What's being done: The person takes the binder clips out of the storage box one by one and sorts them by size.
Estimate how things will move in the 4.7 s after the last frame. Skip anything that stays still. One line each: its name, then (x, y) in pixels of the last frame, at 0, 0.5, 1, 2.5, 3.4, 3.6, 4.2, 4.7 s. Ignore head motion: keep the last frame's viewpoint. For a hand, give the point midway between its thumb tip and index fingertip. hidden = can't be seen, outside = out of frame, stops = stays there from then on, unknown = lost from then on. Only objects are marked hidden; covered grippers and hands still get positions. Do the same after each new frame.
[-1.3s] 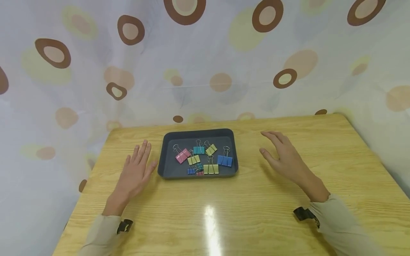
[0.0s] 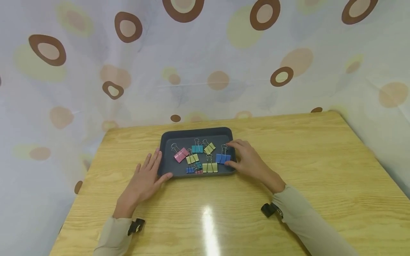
large blue binder clip: (223, 158) (222, 157) (221, 156) (229, 145) (249, 130) (250, 132) (249, 136) (249, 136)
right hand: (229, 153) (226, 155) (223, 153) (232, 143) (253, 128) (254, 130) (253, 133) (257, 128)

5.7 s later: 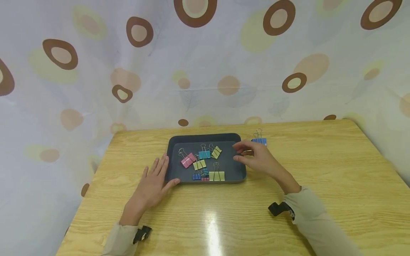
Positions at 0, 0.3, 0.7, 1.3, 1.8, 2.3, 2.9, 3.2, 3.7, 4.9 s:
large yellow binder clip: (217, 176) (217, 176) (217, 176) (216, 176) (217, 176) (217, 172) (220, 164) (227, 158) (249, 143) (282, 134)
right hand: (237, 152) (228, 161) (220, 168) (220, 173) (219, 174) (221, 169) (224, 162) (232, 155) (253, 140) (286, 132)

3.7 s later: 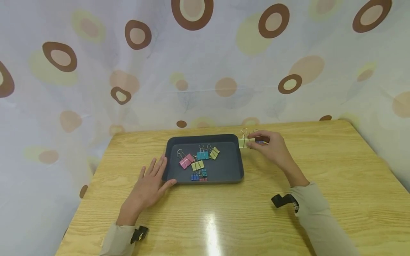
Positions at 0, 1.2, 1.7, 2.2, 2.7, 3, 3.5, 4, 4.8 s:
large yellow binder clip: (246, 143) (279, 135) (279, 139) stops
right hand: (251, 140) (282, 132) (284, 137) (282, 138) (284, 137) (290, 131) (278, 128) (255, 136) (224, 147)

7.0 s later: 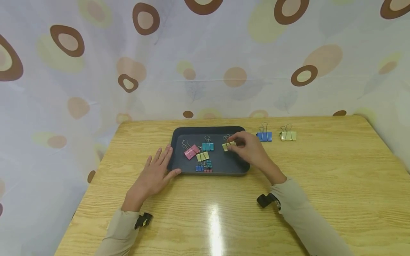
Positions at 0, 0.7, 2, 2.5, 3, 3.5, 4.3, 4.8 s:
medium yellow binder clip: (229, 146) (252, 147) (266, 153) stops
right hand: (232, 144) (254, 144) (269, 150) (270, 149) (273, 138) (251, 145) (222, 145) (215, 145)

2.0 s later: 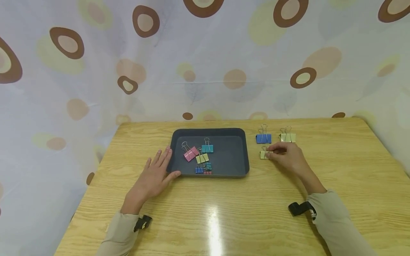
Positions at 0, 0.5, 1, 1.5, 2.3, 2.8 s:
right hand: (269, 152) (270, 151) (273, 140) (250, 147) (222, 147) (214, 147)

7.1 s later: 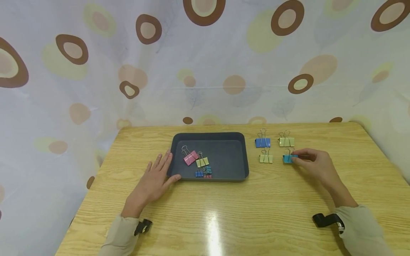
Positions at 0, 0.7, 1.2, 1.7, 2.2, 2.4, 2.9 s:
right hand: (293, 155) (294, 157) (300, 149) (286, 150) (263, 157) (253, 157) (229, 156)

